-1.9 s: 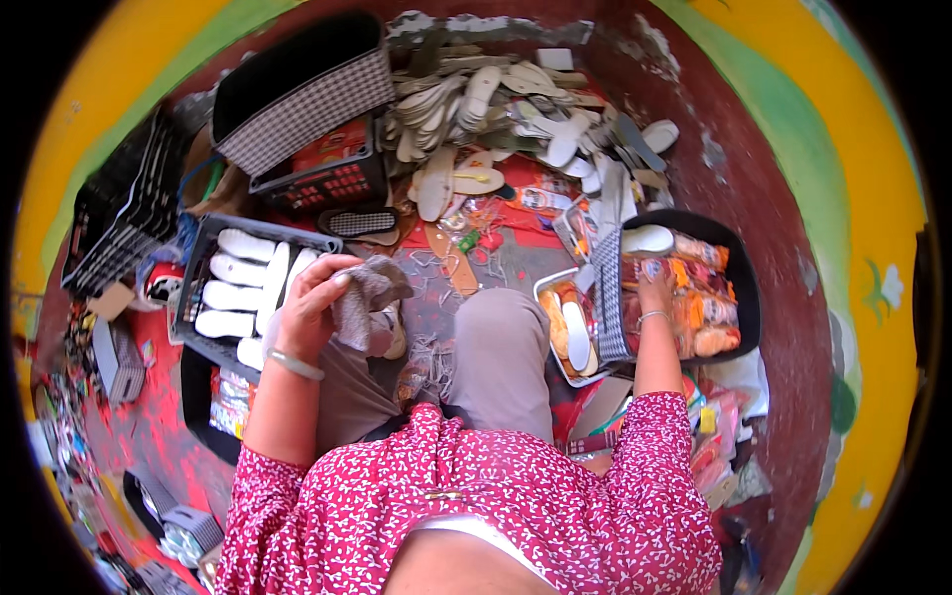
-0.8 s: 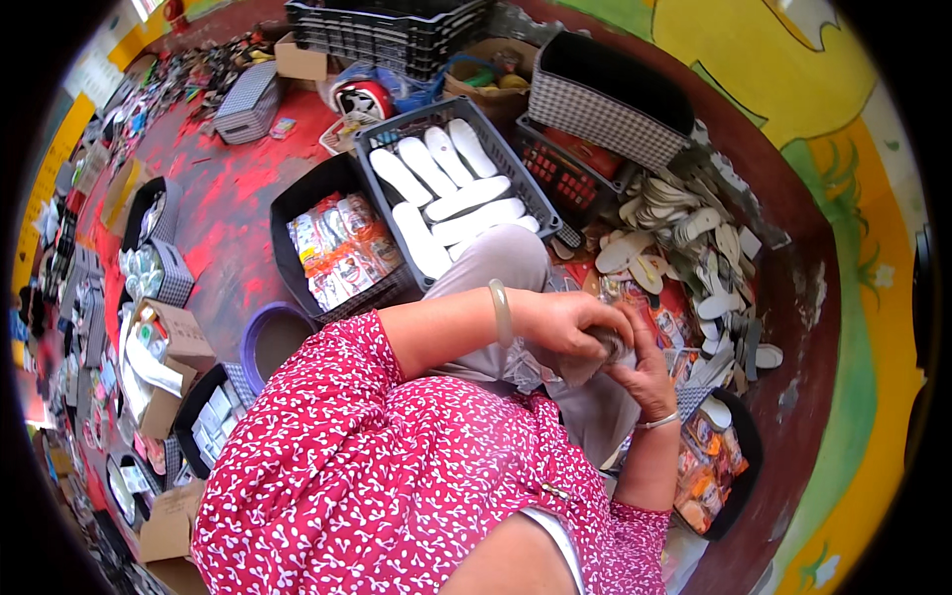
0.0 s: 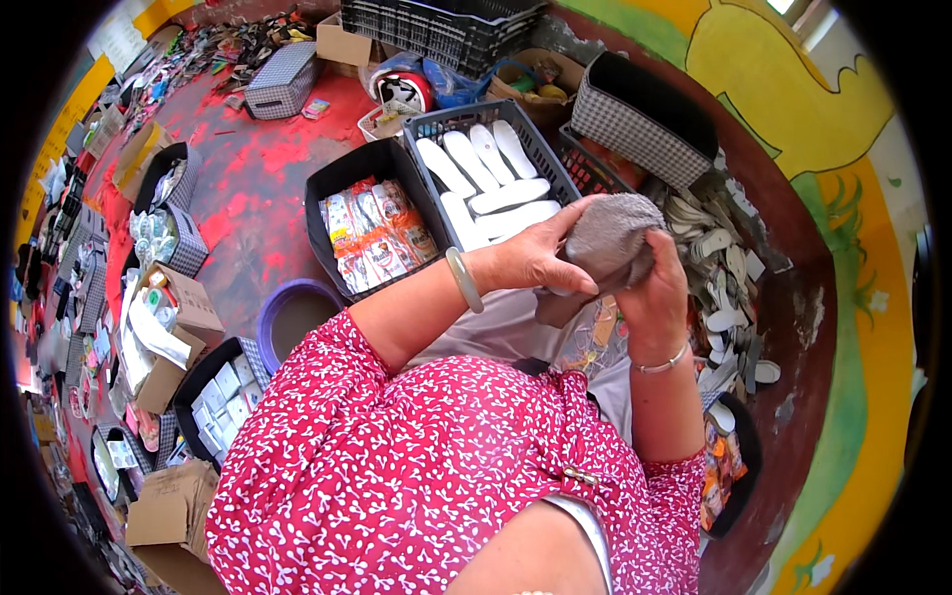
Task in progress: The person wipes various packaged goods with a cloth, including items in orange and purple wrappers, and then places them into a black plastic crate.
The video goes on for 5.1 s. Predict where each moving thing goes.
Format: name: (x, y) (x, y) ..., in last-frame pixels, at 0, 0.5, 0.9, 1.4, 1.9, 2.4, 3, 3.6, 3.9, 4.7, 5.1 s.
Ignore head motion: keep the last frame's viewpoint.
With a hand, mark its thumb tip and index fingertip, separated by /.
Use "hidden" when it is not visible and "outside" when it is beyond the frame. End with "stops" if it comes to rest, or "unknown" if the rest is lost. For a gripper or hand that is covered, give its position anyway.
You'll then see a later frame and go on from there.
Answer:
gray cloth: (607, 242) (325, 239) (311, 350) (311, 341) (321, 337) (302, 329) (318, 340) (334, 341) (315, 333) (301, 328) (301, 335)
left hand: (594, 288)/(610, 202) (329, 254)/(326, 232) (291, 338)/(287, 339) (345, 363)/(324, 336) (310, 335)/(308, 340) (280, 322)/(281, 334) (309, 335)/(300, 324) (339, 335)/(334, 340) (302, 320)/(308, 320) (285, 329)/(286, 324) (291, 334)/(291, 331)
right hand: (654, 227)/(631, 206) (516, 216)/(508, 200) (488, 238)/(479, 226) (490, 249)/(483, 242) (489, 252)/(483, 247) (485, 251)/(480, 249) (484, 251)/(478, 249) (482, 253)/(477, 250) (483, 253)/(476, 251) (489, 254)/(482, 251) (491, 252)/(487, 248)

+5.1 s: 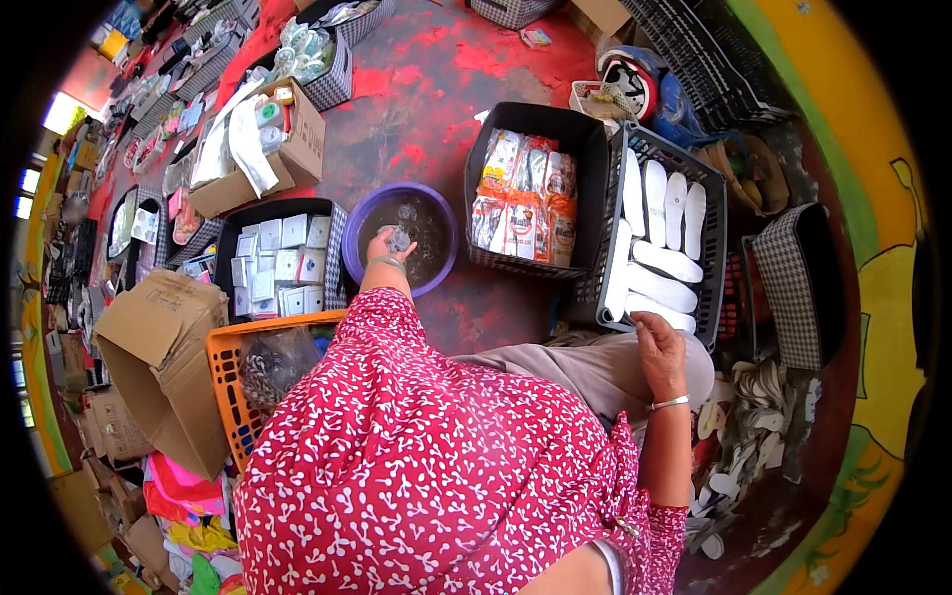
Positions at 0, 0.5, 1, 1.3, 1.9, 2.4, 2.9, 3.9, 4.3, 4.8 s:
gray cloth: (397, 238) (384, 232) (390, 230) (394, 218) (391, 223) (388, 227) (392, 216) (426, 242) (423, 244) (411, 242)
left hand: (389, 231)/(390, 228) (377, 222)/(380, 223) (373, 211)/(383, 217) (381, 199)/(388, 202) (381, 208)/(386, 207) (369, 197)/(377, 212) (380, 194)/(387, 200) (431, 253)/(422, 231) (419, 231)/(424, 233) (393, 229)/(400, 229)

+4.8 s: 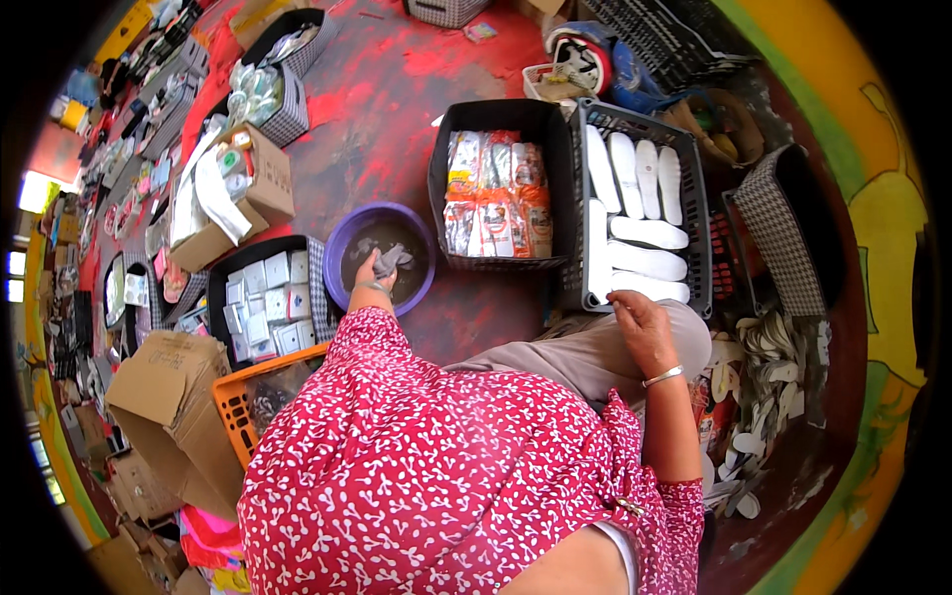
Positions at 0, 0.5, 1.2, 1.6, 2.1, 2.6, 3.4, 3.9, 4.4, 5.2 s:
gray cloth: (390, 260) (372, 264) (365, 266) (371, 262) (365, 255) (364, 256) (369, 246) (371, 245) (364, 254) (356, 250)
left hand: (370, 251)/(377, 250) (364, 251)/(368, 250) (357, 253)/(354, 252) (362, 254)/(362, 250) (361, 243)/(363, 252) (343, 239)/(359, 246) (344, 235)/(365, 231) (353, 232)/(356, 231) (355, 236)/(362, 242) (343, 232)/(352, 239)
right hand: (617, 304)/(613, 297) (622, 309)/(616, 302) (620, 306)/(614, 301) (625, 304)/(619, 297) (627, 317)/(623, 311) (624, 315)/(620, 310) (609, 323)/(607, 316) stops

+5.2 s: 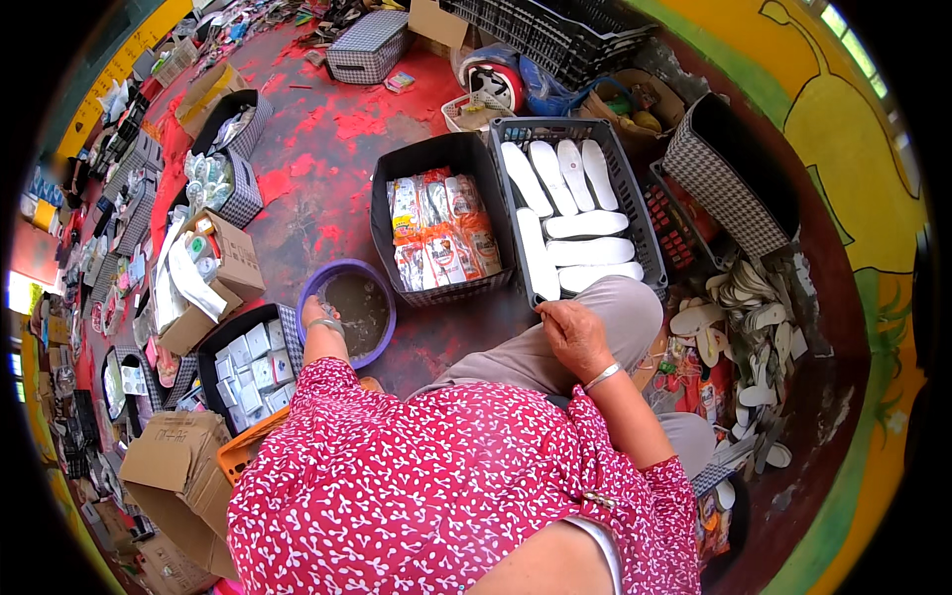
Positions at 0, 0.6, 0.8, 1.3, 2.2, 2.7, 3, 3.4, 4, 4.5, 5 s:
gray cloth: (326, 308) (326, 301) (323, 298) (319, 311) (319, 293) (320, 297) (313, 302) (309, 314) (299, 315) (383, 228) (696, 369)
left hand: (311, 293)/(320, 298) (314, 293)/(316, 289) (311, 291)/(315, 284) (299, 295)/(311, 300) (306, 291)/(310, 281) (303, 289)/(308, 284) (311, 290)/(314, 293) (292, 296)/(310, 311) (304, 306)/(312, 314) (373, 218)/(386, 205) (695, 376)/(719, 356)
right hand: (548, 317)/(544, 310) (554, 315)/(551, 308) (552, 316)/(548, 309) (554, 317)/(549, 309) (547, 317)/(543, 311) (553, 318)/(550, 312) (555, 318)/(552, 312) (550, 317)/(548, 312) (547, 318)/(548, 316) (605, 334)/(608, 304) (713, 376)/(707, 354)

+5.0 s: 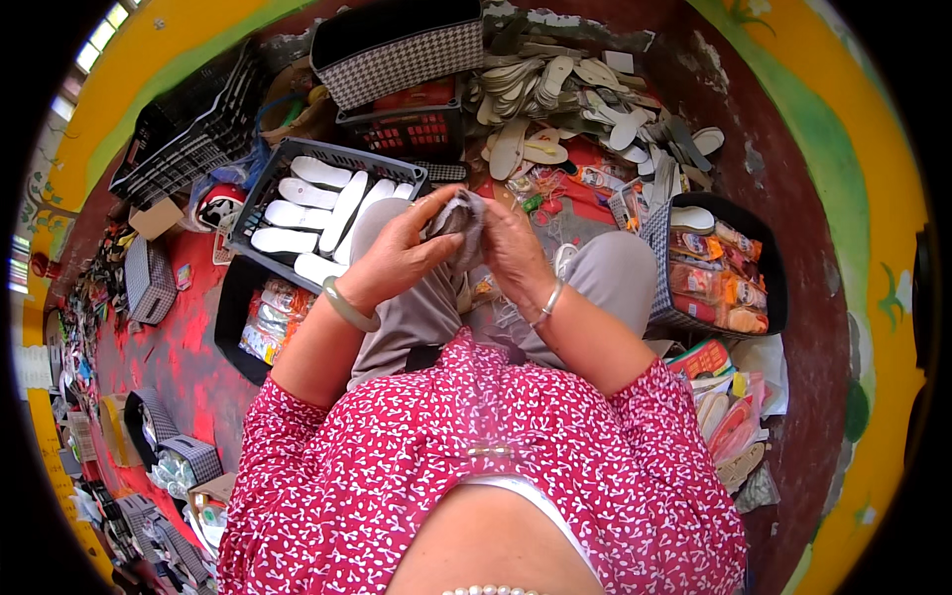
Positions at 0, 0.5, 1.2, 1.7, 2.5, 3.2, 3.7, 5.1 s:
gray cloth: (458, 223) (605, 240) (648, 212) (638, 211) (641, 163) (631, 82) (506, 95) (599, 114)
green and clear snack packet: (525, 193) (525, 193) (525, 193) (525, 193) (482, 153) (487, 95) (511, 107) (526, 112)
white insole with flower print: (543, 138) (543, 138) (543, 138) (527, 169) (527, 205) stops
left hand: (455, 234)/(461, 189) (565, 238)/(590, 213) (517, 196)/(515, 197) (522, 182)/(525, 184) (482, 160)/(487, 142) (450, 63)/(504, 58) (491, 85)/(525, 86) (513, 133)/(532, 87)
right hand: (482, 205)/(462, 196) (626, 201)/(623, 190) (666, 193)/(660, 188) (655, 193)/(646, 189) (668, 164)/(657, 154) (669, 78)/(656, 71) (503, 123)/(500, 98) (607, 93)/(592, 90)

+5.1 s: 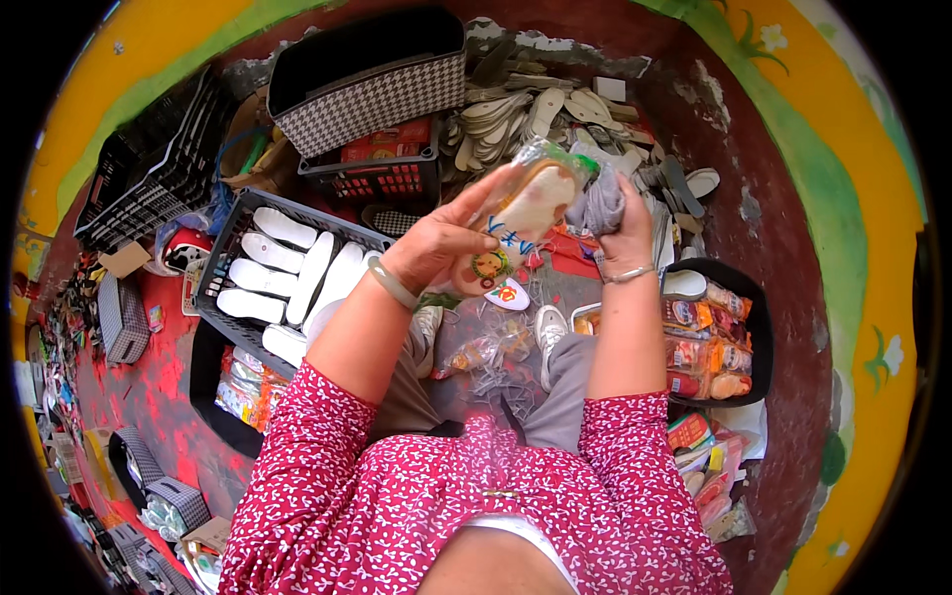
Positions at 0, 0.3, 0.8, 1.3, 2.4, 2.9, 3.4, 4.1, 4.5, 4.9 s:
gray cloth: (598, 193) (615, 184) (581, 262) (581, 259) (544, 223) (564, 217) (532, 167) (452, 270) (502, 281) hidden
green and clear snack packet: (513, 220) (500, 238) (491, 271) (496, 277) (508, 219) (509, 234) (504, 229) (431, 170) (441, 159) (455, 175)
left hand: (496, 251)/(522, 175) (472, 262)/(519, 197) (471, 279)/(521, 241) (478, 279)/(525, 246) (501, 236)/(517, 200) (513, 242)/(523, 226) (509, 211)/(519, 196) (396, 152)/(416, 138) (423, 147)/(437, 119) (417, 145)/(461, 135)
right hand: (611, 168)/(592, 162) (644, 170)/(606, 153) (600, 237)/(561, 198) (565, 259)/(567, 250) (566, 189)/(564, 169) (592, 183)/(593, 175) (545, 164)/(541, 155) (485, 273)/(462, 249) (511, 216)/(493, 201) (487, 252)/(474, 224)

